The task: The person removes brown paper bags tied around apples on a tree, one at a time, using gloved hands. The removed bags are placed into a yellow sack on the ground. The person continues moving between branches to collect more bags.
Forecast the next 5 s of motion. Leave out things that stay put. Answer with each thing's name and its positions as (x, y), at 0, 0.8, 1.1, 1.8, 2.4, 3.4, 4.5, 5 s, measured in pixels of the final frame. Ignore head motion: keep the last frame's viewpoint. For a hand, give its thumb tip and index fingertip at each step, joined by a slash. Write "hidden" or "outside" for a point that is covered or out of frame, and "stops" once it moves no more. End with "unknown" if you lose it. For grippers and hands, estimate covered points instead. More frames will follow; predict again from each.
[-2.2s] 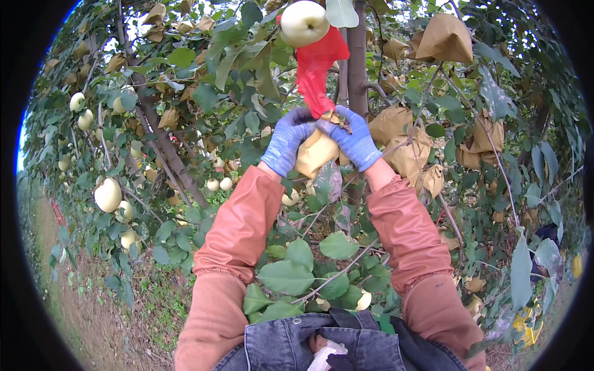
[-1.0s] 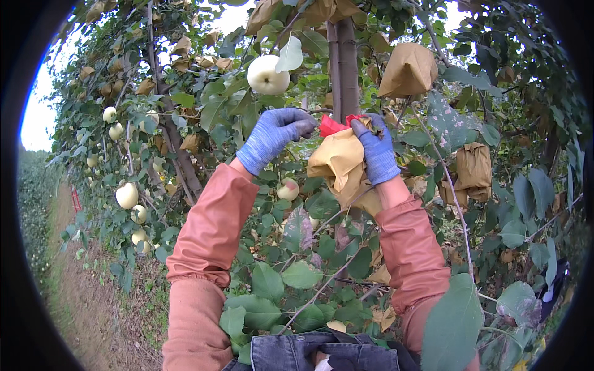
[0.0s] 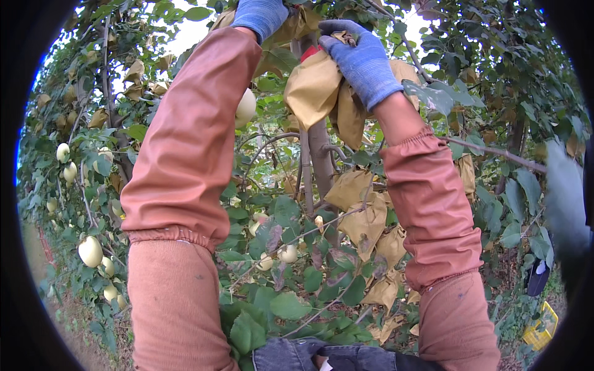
bunch of brown paper bags with red liners: (317, 88) (321, 43) (329, 39) (317, 51) (314, 73) (301, 110) (309, 73) (301, 86)
torn brown paper bag with black lining: (299, 22) (302, 12) (300, 19) (300, 22) (295, 29) (293, 23) (235, 78) (236, 80)
left hand: (292, 3)/outside (285, 4)/outside (287, 13)/(290, 8) (279, 33)/(281, 30) (262, 27)/(258, 14) (258, 25)/(248, 15) (209, 95)/(211, 85) (212, 102)/(212, 94)
right hand: (321, 38)/(322, 29) (325, 9)/(323, 7) (341, 24)/(335, 8) (323, 27)/(327, 25) (319, 38)/(327, 42) (274, 60)/(274, 59) (294, 27)/(301, 22) (294, 36)/(304, 27)

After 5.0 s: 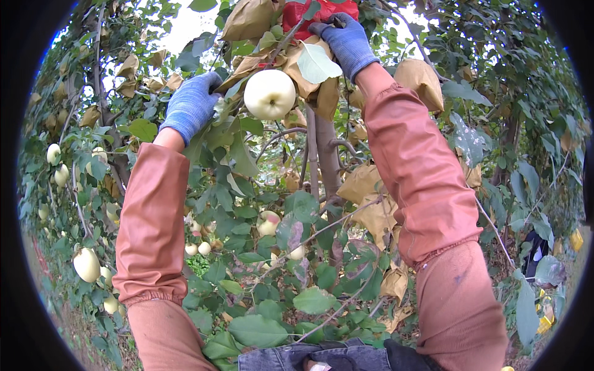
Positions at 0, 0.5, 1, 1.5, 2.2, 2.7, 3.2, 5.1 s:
bunch of brown paper bags with red liners: (313, 79) (334, 62) (329, 104) (339, 74) (374, 176) (349, 316) (360, 282) hidden
torn brown paper bag with black lining: (243, 70) (246, 71) (246, 74) (186, 66) (183, 189) (311, 300) hidden hidden
left hand: (217, 93)/(217, 85) (221, 96)/(221, 87) (221, 100)/(218, 90) (174, 93)/(171, 85) (156, 202)/(141, 190) (337, 282)/(336, 268) (375, 304)/(343, 251) (349, 337)/(351, 323)
right hand: (309, 27)/(317, 19) (336, 13)/(327, 8) (310, 62)/(309, 57) (332, 23)/(358, 12) (366, 122)/(353, 107) (343, 297)/(342, 285) (348, 246)/(353, 227) (317, 357)/(308, 348)

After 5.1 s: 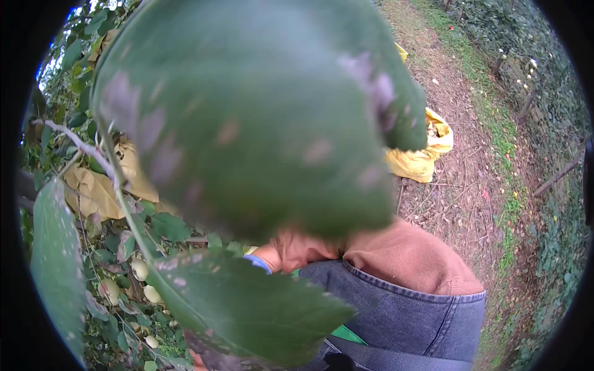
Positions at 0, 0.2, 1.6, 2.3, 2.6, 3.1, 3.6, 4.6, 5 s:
bunch of brown paper bags with red liners: hidden (236, 272) (389, 181) hidden hidden hidden hidden hidden hidden
left hand: (208, 290)/(193, 278) (245, 265)/(225, 245) (245, 241)/(238, 227) (240, 270)/(229, 255) (185, 307)/(169, 287) unknown
right hand: (244, 304)/(229, 311) (262, 273)/(240, 272) (393, 174)/(392, 178) (336, 185)/(334, 180) (290, 186)/(262, 185) unknown

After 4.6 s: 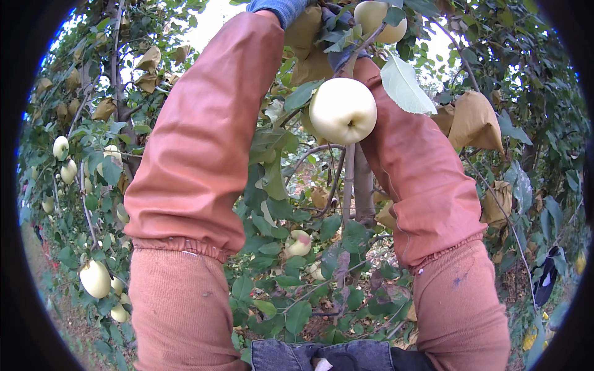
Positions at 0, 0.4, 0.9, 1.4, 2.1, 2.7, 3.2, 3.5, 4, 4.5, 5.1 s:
brown paper bag with red liner: (304, 28) (317, 27) (318, 34) (282, 76) hidden hidden hidden (312, 133) hidden hidden hidden
crumpled brown paper bags with red liners: (312, 67) (312, 67) (312, 67) (312, 67) (335, 62) (346, 66) (326, 69) (351, 165) (384, 207) (522, 305) (512, 234)
brown paper apple bag: (475, 122) (475, 122) (475, 122) (475, 122) (475, 122) (475, 122) (475, 122) (475, 122) (475, 122) (475, 122) (456, 115)
left hand: outside outside/(296, 2) outside/(307, 4) (278, 41)/(271, 35) (317, 42)/(311, 39) (331, 36)/(324, 32) (287, 47)/(284, 48) (297, 106)/(301, 101) (254, 97)/(256, 89) (495, 227)/(500, 209) (450, 110)/(435, 89)
right hand: (337, 39)/(332, 41) (338, 46)/(335, 48) (329, 76)/(333, 78) (338, 76)/(338, 76) (374, 60)/(371, 50) (359, 61)/(357, 56) (372, 78)/(371, 72) (363, 122)/(362, 115) (402, 159)/(403, 150) (527, 236)/(522, 241) (526, 167)/(522, 153)

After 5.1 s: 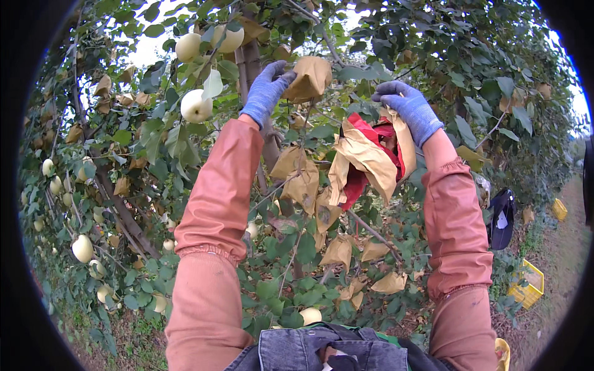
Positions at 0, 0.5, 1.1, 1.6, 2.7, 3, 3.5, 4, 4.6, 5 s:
crumpled brown paper bags with red liners: (371, 158) (362, 139) (357, 143) (372, 155) (366, 219) (374, 252) (378, 281) (424, 332) hidden hidden
brown paper apple bag: (308, 78) (315, 73) (334, 75) (336, 93) (410, 201) (425, 224) (446, 246) (488, 272) hidden hidden
red paper liner: hidden hidden (342, 70) (357, 80) (343, 94) (335, 80) (332, 89) (361, 236) (358, 288) (355, 312)
left hand: (294, 76)/(286, 64) (310, 83)/(305, 74) (301, 83)/(299, 81) (293, 111)/(290, 111) (366, 144)/(371, 128) (342, 102)/(361, 89) (357, 105)/(359, 102) (341, 277)/(342, 266) (375, 306)/(383, 297) (374, 317)/(383, 307)
right hand: (384, 100)/(380, 90) (321, 85)/(321, 71) (357, 61)/(361, 62) (385, 95)/(385, 96) (404, 206)/(407, 193) (421, 230)/(422, 212) (434, 244)/(448, 228) (452, 275)/(465, 263) (369, 302)/(368, 294) (359, 326)/(360, 309)

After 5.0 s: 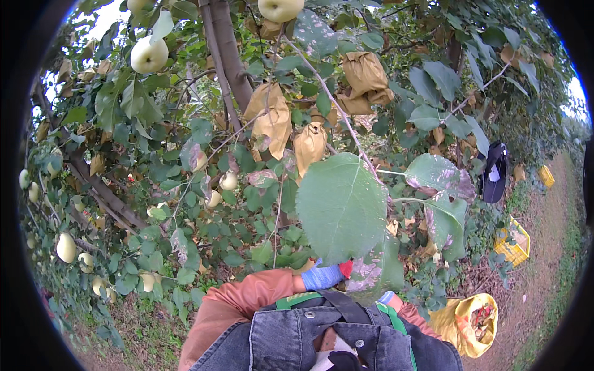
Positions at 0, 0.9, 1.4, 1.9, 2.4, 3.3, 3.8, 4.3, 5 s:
crumpled brown paper bags with red liners: hidden (359, 149) (342, 73) (334, 48) (327, 55) (328, 54) (316, 85) (327, 92) (359, 123)
brown paper apple bag: hidden (289, 18) (295, 14) (296, 8) (310, 11) (309, 10) (300, 59) (325, 61) hidden
left hand: (366, 272)/(375, 261) (298, 30)/(272, 16) (287, 29)/(281, 25) (273, 14)/(267, 5) outside (281, 4)/outside (281, 51)/(276, 48) (274, 37)/(272, 32) (309, 3)/outside
right hand: (350, 282)/(350, 262) (369, 107)/(372, 99) (329, 39)/(331, 29) (331, 6)/outside (324, 6)/outside (335, 8)/(336, 1) (308, 52)/(310, 47) (339, 55)/(342, 55) (381, 122)/(388, 121)

